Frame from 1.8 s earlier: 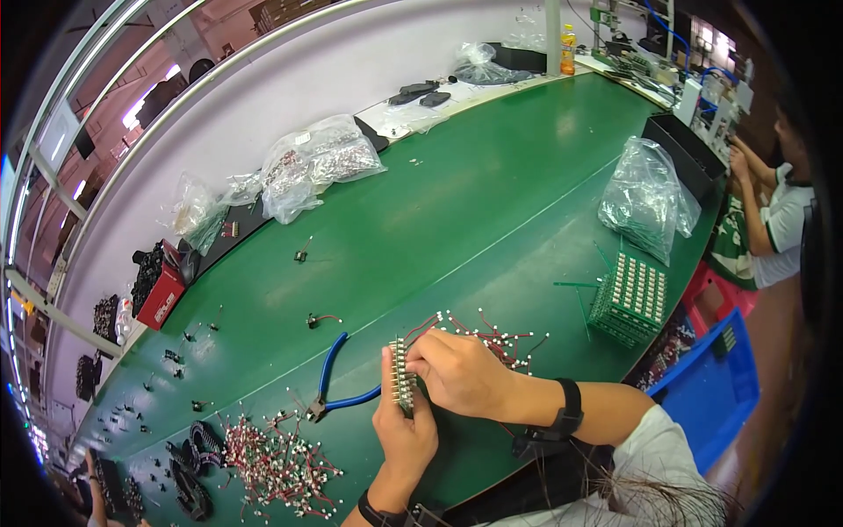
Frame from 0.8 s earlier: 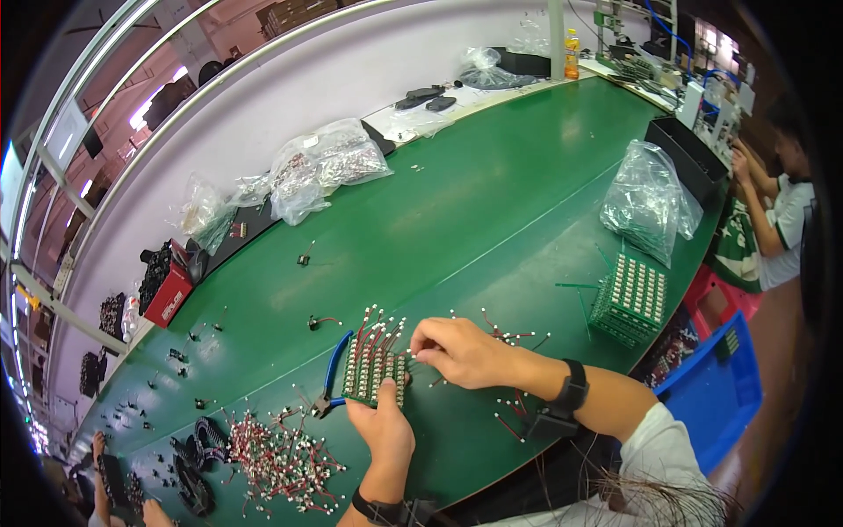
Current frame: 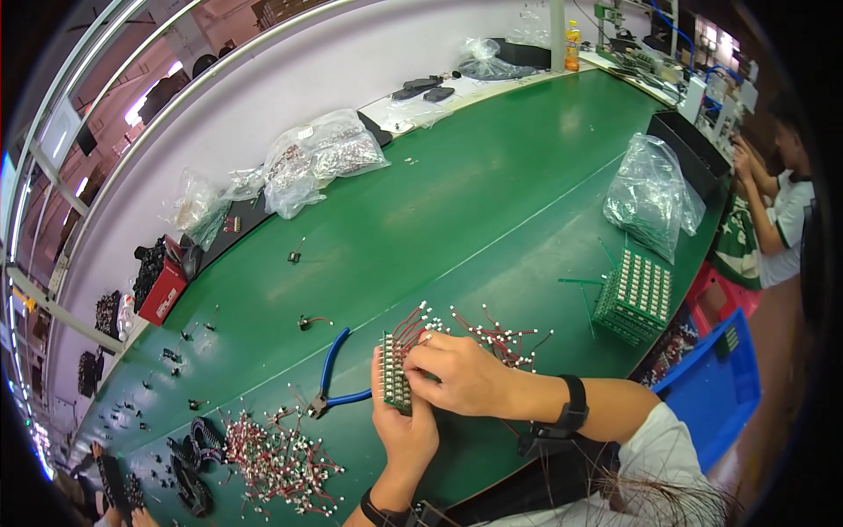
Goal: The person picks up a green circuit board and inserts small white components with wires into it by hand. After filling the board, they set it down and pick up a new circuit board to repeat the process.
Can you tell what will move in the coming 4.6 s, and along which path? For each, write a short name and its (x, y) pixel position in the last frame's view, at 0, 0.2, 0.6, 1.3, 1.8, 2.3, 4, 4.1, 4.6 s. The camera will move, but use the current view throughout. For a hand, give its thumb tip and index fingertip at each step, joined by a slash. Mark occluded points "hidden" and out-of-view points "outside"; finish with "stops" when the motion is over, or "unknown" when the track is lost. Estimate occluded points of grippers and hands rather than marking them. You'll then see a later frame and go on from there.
green circuit board with white sockets: (394, 372) (396, 372) (401, 372) (399, 372) (370, 373) (373, 374) (371, 351) (370, 346) hidden
left hand: (418, 380)/(377, 349) (419, 382)/(381, 349) (419, 385)/(392, 351) (418, 381)/(407, 362) (386, 381)/(367, 362) (389, 379)/(374, 362) (458, 361)/(431, 339) (448, 361)/(421, 342) unknown
right hand: (414, 378)/(414, 368) (416, 377)/(417, 368) (419, 380)/(425, 374) (421, 370)/(427, 364) (429, 349)/(432, 341) (422, 359)/(413, 355) (401, 392)/(401, 373) (406, 383)/(404, 366) (415, 374)/(414, 364)

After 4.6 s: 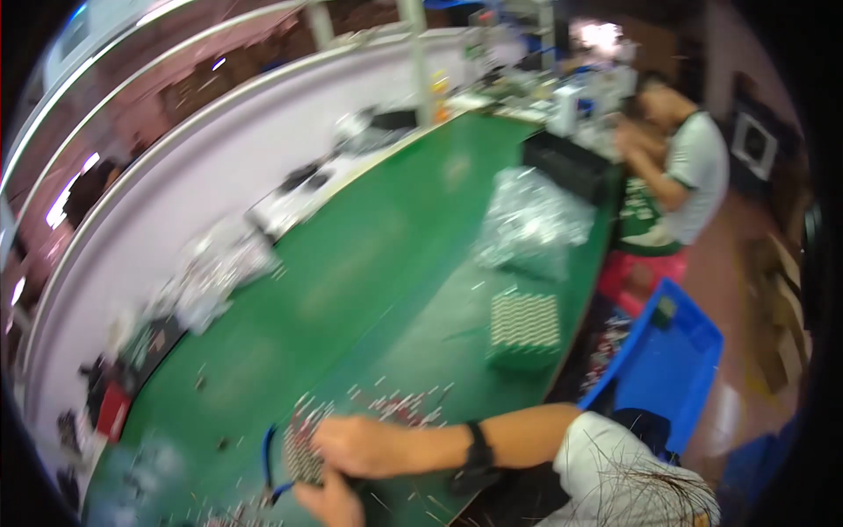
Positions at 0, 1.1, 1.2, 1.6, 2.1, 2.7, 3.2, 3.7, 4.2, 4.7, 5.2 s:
green circuit board with white sockets: hidden (321, 451) (321, 451) (322, 450) (303, 456) (309, 450) (325, 447) (328, 447) (328, 447) (332, 440) (315, 456)
red and black wire with white plugs: hidden hidden hidden hidden (358, 453) (332, 456) (335, 443) (337, 449) (330, 451) (333, 433) hidden
right hand: (339, 449)/(336, 442) (338, 451)/(342, 444) (339, 453)/(342, 446) (344, 450)/(346, 443) (365, 454)/(360, 450) (341, 460)/(326, 460) (333, 449)/(327, 440) (334, 449)/(328, 445) (335, 451)/(327, 449) (337, 439)/(337, 434) (321, 449)/(324, 442)

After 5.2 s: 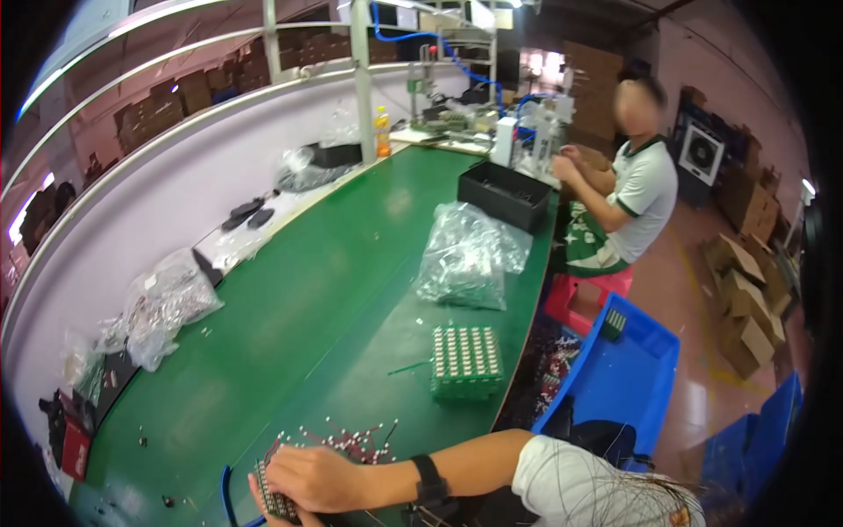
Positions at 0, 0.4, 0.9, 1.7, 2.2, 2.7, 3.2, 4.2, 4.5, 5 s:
red and black wire with white plugs: hidden (313, 478) (289, 475) (295, 481) (291, 475) hidden hidden hidden hidden hidden
red and black wire with white plugs: hidden hidden hidden hidden hidden (336, 489) (289, 494) (293, 480) (296, 475) hidden
left hand: (299, 490)/(256, 467) (270, 493)/(246, 485) (282, 491)/(248, 478) (304, 487)/(262, 468) (301, 490)/(259, 467) (286, 488)/(269, 477) (289, 488)/(282, 478) (304, 485)/(292, 475) (304, 488)/(294, 477) (299, 487)/(285, 475)
right hand: (278, 484)/(280, 477) (325, 477)/(315, 479) (294, 480)/(282, 476) (293, 490)/(291, 481) (293, 483)/(296, 476) (345, 489)/(339, 485) (297, 499)/(292, 495) (302, 489)/(301, 482) (309, 485)/(312, 479) (296, 464)/(309, 454)

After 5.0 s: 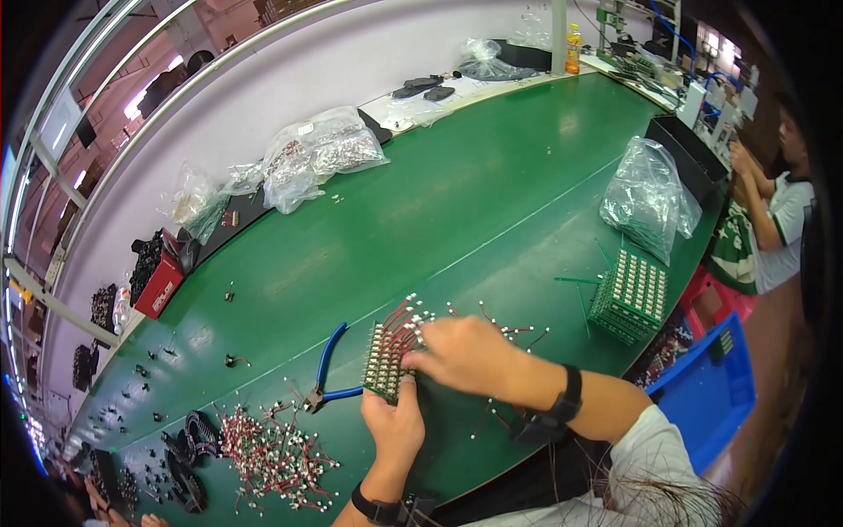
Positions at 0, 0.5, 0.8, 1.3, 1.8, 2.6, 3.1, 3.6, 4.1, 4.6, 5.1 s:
red and black wire with white plugs: hidden hidden (426, 256) (426, 256) (426, 256) (426, 256) (418, 259) (412, 249) (420, 354) (426, 353) (417, 358)
red and black wire with white plugs: hidden hidden (438, 318) (427, 332) (413, 369) (412, 361) hidden hidden hidden hidden hidden
left hand: (409, 373)/(399, 356) (396, 378)/(368, 355) (397, 375)/(372, 355) (395, 375)/(362, 350) (413, 373)/(377, 340) (407, 379)/(386, 338) (402, 373)/(364, 336) (396, 372)/(357, 339) (403, 375)/(360, 344) (418, 375)/(392, 350) (412, 375)/(383, 345)
right hand: (419, 347)/(437, 340) (451, 315)/(451, 304) (441, 312)/(441, 306) (425, 341)/(416, 332) (409, 378)/(405, 368) (418, 368)/(422, 362) (419, 269)/(423, 261) (418, 253)/(422, 252) (423, 365)/(422, 355) (409, 377)/(409, 366) (408, 375)/(414, 366)

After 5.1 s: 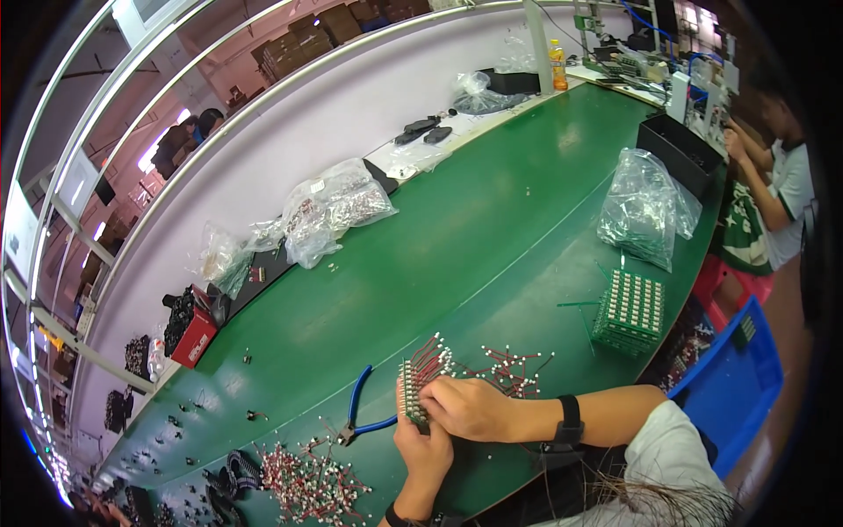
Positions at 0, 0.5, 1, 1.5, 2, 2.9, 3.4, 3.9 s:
green circuit board with white sockets: (414, 393) (406, 392) (388, 397) (406, 393) (418, 396) stops
red and black wire with white plugs: hidden hidden (443, 384) (434, 404) (441, 400) (430, 394) (436, 388) (438, 388)
left hand: (434, 406)/(406, 381) (420, 403)/(405, 384) (405, 404)/(387, 392) (428, 406)/(410, 389) (442, 406)/(404, 379) (436, 408)/(426, 391) (438, 405)/(406, 380) (441, 405)/(416, 381)
right hand: (428, 406)/(433, 398) (436, 372)/(446, 368) (444, 382)/(442, 378) (436, 409)/(428, 404) (439, 408)/(438, 398) stops

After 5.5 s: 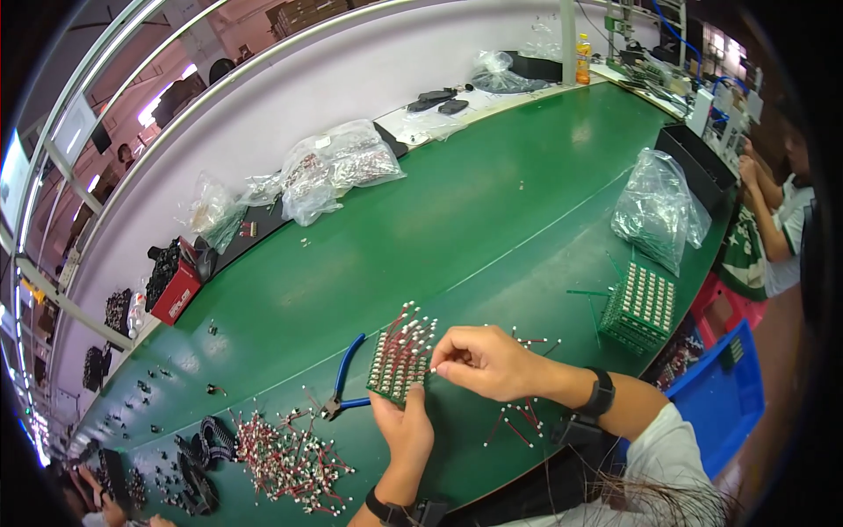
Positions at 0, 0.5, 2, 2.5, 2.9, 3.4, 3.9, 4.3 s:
green circuit board with white sockets: (396, 369) (419, 367) (396, 368) (398, 368) (404, 366) (423, 372) stops
red and black wire with white plugs: (450, 360) (439, 378) hidden hidden hidden hidden hidden hidden
red and black wire with white plugs: hidden hidden hidden (453, 336) (454, 372) (445, 380) stops
left hand: (415, 383)/(385, 360) (440, 382)/(400, 350) (418, 386)/(371, 352) (415, 388)/(371, 354) (419, 385)/(374, 352) (437, 386)/(407, 353) stops
right hand: (442, 368)/(437, 364) (429, 380)/(434, 372) (467, 325)/(464, 312) (455, 341)/(452, 340) (450, 377)/(443, 369) (435, 384)/(437, 375) (437, 385)/(449, 381) (436, 386)/(449, 381)

